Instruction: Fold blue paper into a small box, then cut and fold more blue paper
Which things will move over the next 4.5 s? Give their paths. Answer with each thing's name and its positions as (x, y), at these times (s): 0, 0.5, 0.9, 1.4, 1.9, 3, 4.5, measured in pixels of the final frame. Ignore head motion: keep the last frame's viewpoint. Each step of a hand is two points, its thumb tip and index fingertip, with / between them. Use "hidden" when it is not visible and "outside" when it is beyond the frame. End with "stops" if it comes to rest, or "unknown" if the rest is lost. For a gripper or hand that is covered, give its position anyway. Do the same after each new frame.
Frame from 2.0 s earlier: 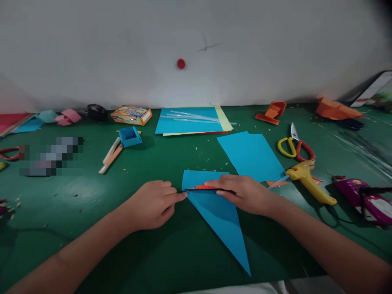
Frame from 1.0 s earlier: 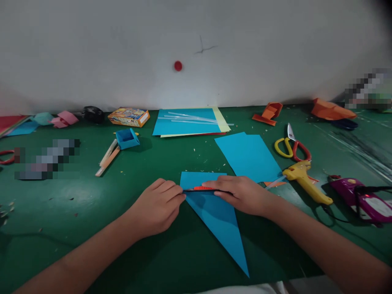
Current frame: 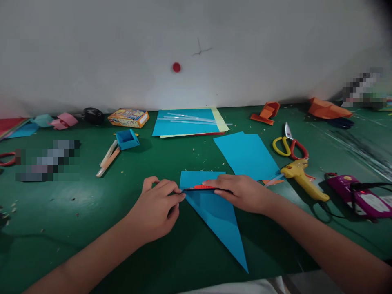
orange utility knife: (205, 188) (205, 188) (205, 187) (206, 187) (208, 187) (211, 187) (217, 185)
right hand: (215, 191)/(201, 184) (216, 192)/(202, 183) (217, 191)/(202, 182) (217, 191)/(203, 182) (219, 190)/(204, 181) (222, 190)/(208, 181) (229, 188)/(214, 180)

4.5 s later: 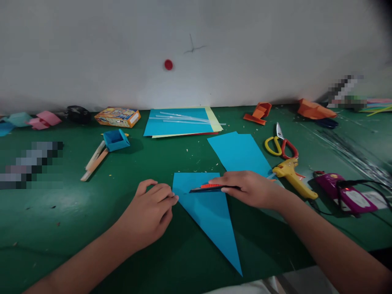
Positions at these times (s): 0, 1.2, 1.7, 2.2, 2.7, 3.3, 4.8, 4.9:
orange utility knife: (211, 187) (215, 186) (216, 187) (216, 186) (216, 187) (217, 186) (225, 185) (225, 185)
left hand: (169, 203)/(180, 202) (169, 203)/(181, 202) (175, 203)/(180, 201) (183, 208)/(195, 199) (183, 211)/(197, 200) (184, 217)/(198, 199) stops
right hand: (223, 189)/(208, 182) (226, 189)/(212, 182) (227, 189)/(212, 182) (227, 190)/(212, 182) (227, 189)/(211, 182) (229, 188)/(213, 182) (237, 187)/(219, 182) (237, 187)/(220, 182)

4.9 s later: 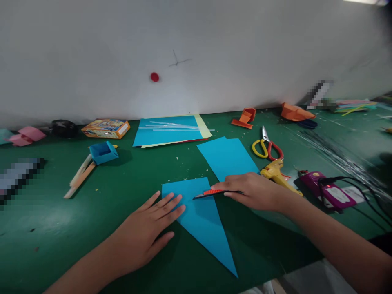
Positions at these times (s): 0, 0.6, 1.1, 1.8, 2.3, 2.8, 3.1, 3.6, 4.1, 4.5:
orange utility knife: (214, 193) (216, 192) (219, 192) (222, 192) (225, 191) (230, 191) (234, 189) (245, 177) (235, 149) (228, 155)
folded blue paper triangle: (205, 227) (205, 227) (205, 227) (205, 227) (205, 227) (205, 226) (205, 227) (205, 227) (197, 228) (188, 223)
right hand: (226, 194)/(209, 190) (229, 193)/(213, 188) (231, 194)/(215, 188) (235, 193)/(219, 187) (239, 192)/(222, 186) (245, 191)/(228, 186) (249, 190)/(231, 185) (261, 185)/(243, 169) (247, 159)/(229, 145) (230, 168)/(223, 153)

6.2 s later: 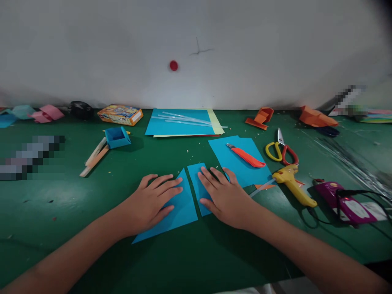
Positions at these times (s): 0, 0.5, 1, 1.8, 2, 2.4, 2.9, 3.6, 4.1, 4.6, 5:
blue paper strip: (201, 189) (203, 191) (206, 190) (213, 193) (213, 193) (213, 193) (213, 193) (213, 193) (213, 193) (212, 194) (216, 180)
right hand: (201, 199)/(198, 175) (191, 186)/(186, 181) (198, 183)/(192, 179) (198, 177)/(198, 180) (207, 169)/(204, 172) (211, 190)/(202, 202) (219, 185)/(199, 194) (215, 176)/(190, 175) (201, 154)/(185, 145) (210, 221)/(196, 196) (216, 191)/(202, 182)

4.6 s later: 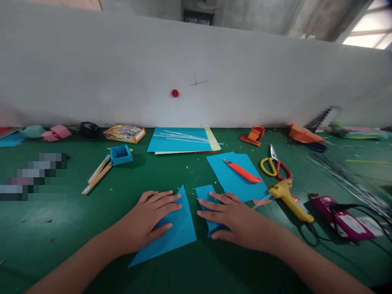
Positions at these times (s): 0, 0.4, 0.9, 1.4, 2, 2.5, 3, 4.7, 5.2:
orange utility knife: (243, 172) (243, 172) (243, 172) (243, 172) hidden hidden hidden (236, 135) (231, 144)
folded blue paper triangle: (173, 231) (173, 230) (171, 238) stops
blue paper strip: (211, 210) (216, 195) (212, 185) (211, 186) (213, 190) stops
blue rectangular paper sheet: (238, 177) (238, 177) (238, 177) (238, 177) (233, 176) (231, 165) (240, 163) hidden hidden
left hand: (171, 225)/(183, 208) (170, 225)/(182, 208) (169, 225)/(186, 218) (169, 226)/(185, 218) (169, 219)/(185, 215) (173, 217)/(190, 213) (205, 200)/(217, 194) unknown
right hand: (211, 240)/(196, 213) (216, 207)/(202, 198) (212, 205)/(201, 185) (211, 201)/(200, 190) (221, 185)/(226, 164) (232, 176)/(230, 156) (242, 162)/(244, 145) (235, 140)/(227, 135) (232, 173)/(228, 145)

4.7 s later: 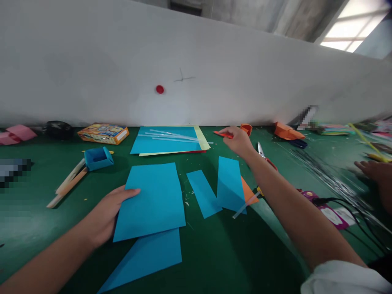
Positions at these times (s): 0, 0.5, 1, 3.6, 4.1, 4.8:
orange utility knife: (225, 135) (222, 144) stops
blue paper strip: (203, 193) (203, 193) (203, 193) (234, 183) (221, 173) (221, 174)
blue rectangular paper sheet: hidden hidden (149, 204) hidden (126, 194) (122, 192)
blue paper strip: (231, 185) (231, 185) (226, 183) (237, 190) (223, 180) (223, 180)
right hand: (225, 140)/(217, 135) (222, 174)/(218, 145) (227, 182)/(221, 173) (242, 182)/(230, 184) (224, 187)/(215, 174) (222, 189)/(216, 176)

